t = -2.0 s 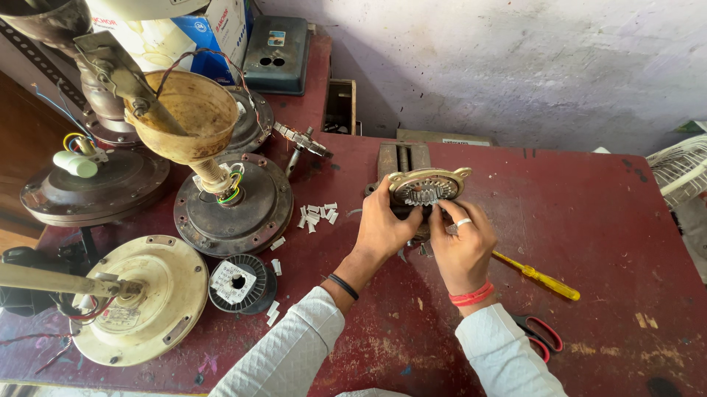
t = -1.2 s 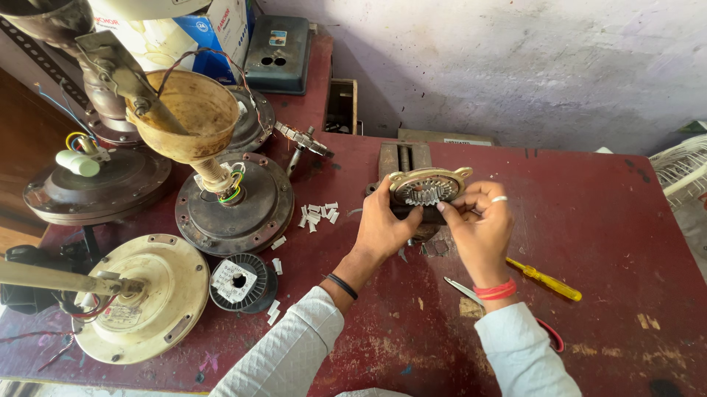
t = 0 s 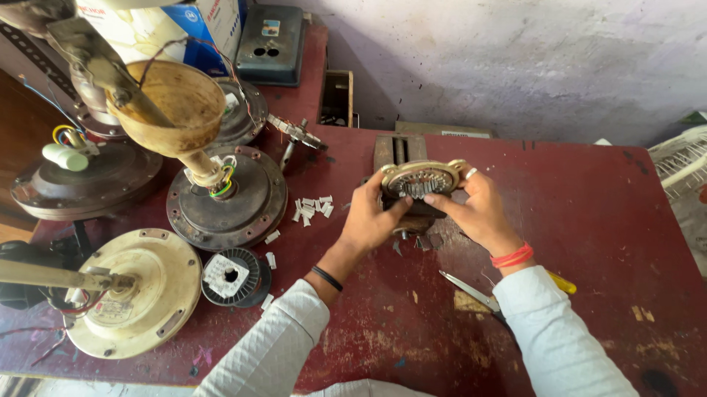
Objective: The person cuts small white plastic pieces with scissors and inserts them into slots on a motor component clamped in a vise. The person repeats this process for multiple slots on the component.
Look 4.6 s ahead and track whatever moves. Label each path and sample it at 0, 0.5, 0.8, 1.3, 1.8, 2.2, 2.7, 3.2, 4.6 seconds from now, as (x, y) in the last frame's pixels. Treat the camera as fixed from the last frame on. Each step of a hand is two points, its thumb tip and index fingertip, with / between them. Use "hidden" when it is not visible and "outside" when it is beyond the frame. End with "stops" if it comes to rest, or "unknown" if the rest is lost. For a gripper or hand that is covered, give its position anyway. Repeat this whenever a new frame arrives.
red and black handled scissors: (488, 302) (488, 302) (488, 302) (488, 302) (488, 302) (486, 297) (479, 291) (446, 286) (424, 288)
small white plastic piece: (271, 260) (271, 260) (271, 260) (271, 260) (271, 260) (271, 260) (329, 259) (338, 266) (351, 259)
left hand: (411, 200)/(407, 175) (408, 194)/(408, 179) (411, 190)/(412, 180) (393, 217)/(386, 186) (324, 293)/(325, 281) (325, 290)/(305, 247) (326, 277)/(323, 254) (328, 271)/(331, 264) (348, 256)/(337, 245)
right hand: (425, 198)/(435, 175) (431, 197)/(441, 174) (432, 194)/(438, 173) (437, 219)/(452, 177) (463, 290)/(464, 265) (463, 299)/(465, 284) (456, 291)/(456, 279) (411, 283)/(414, 279) (380, 271)/(377, 265)

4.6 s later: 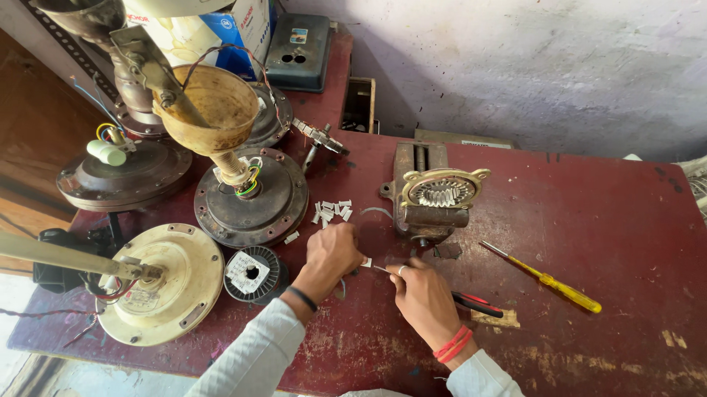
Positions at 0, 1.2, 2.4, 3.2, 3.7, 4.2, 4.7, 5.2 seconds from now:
red and black handled scissors: (444, 293) (433, 290) (433, 282) (442, 303) (434, 292) (441, 288) (450, 274) (440, 268)
left hand: (363, 260)/(352, 248) (368, 243)/(366, 238) (365, 248)/(366, 239) (365, 251)/(366, 239) (366, 249)/(366, 240) (372, 256)/(360, 252) (371, 267)/(353, 259) (374, 267)/(352, 252)
right hand: (395, 275)/(391, 269) (392, 291)/(386, 269) (394, 278)/(383, 260) (391, 285)/(381, 269) (391, 284)/(381, 266) (396, 277)/(390, 267) (398, 265)/(401, 262) (391, 265)/(396, 265)

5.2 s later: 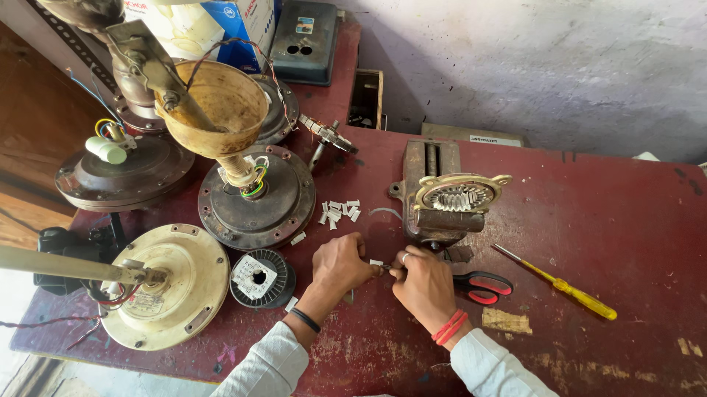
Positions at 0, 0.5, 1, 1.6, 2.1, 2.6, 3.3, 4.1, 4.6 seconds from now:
red and black handled scissors: (453, 281) (449, 278) (451, 286) (449, 287) (450, 295) (450, 295) (452, 298) (446, 290) (446, 288)
small white plastic piece: (376, 264) (378, 261) hidden hidden (370, 270) (372, 279) stops
left hand: (381, 273)/(358, 257) (386, 266)/(360, 237) (383, 265)/(364, 238) (388, 264)/(365, 239) (368, 278)/(364, 268) (367, 276)/(375, 267) (364, 270)/(357, 258) (381, 271)/(354, 261) (381, 265)/(361, 249)
right hand: (398, 271)/(403, 271) (396, 265)/(399, 265) (399, 263)/(400, 263) (395, 265)/(396, 266) (393, 263)/(399, 265) (392, 264)/(398, 267) (393, 273)/(396, 271) (391, 283)/(392, 281) (401, 284)/(390, 271)

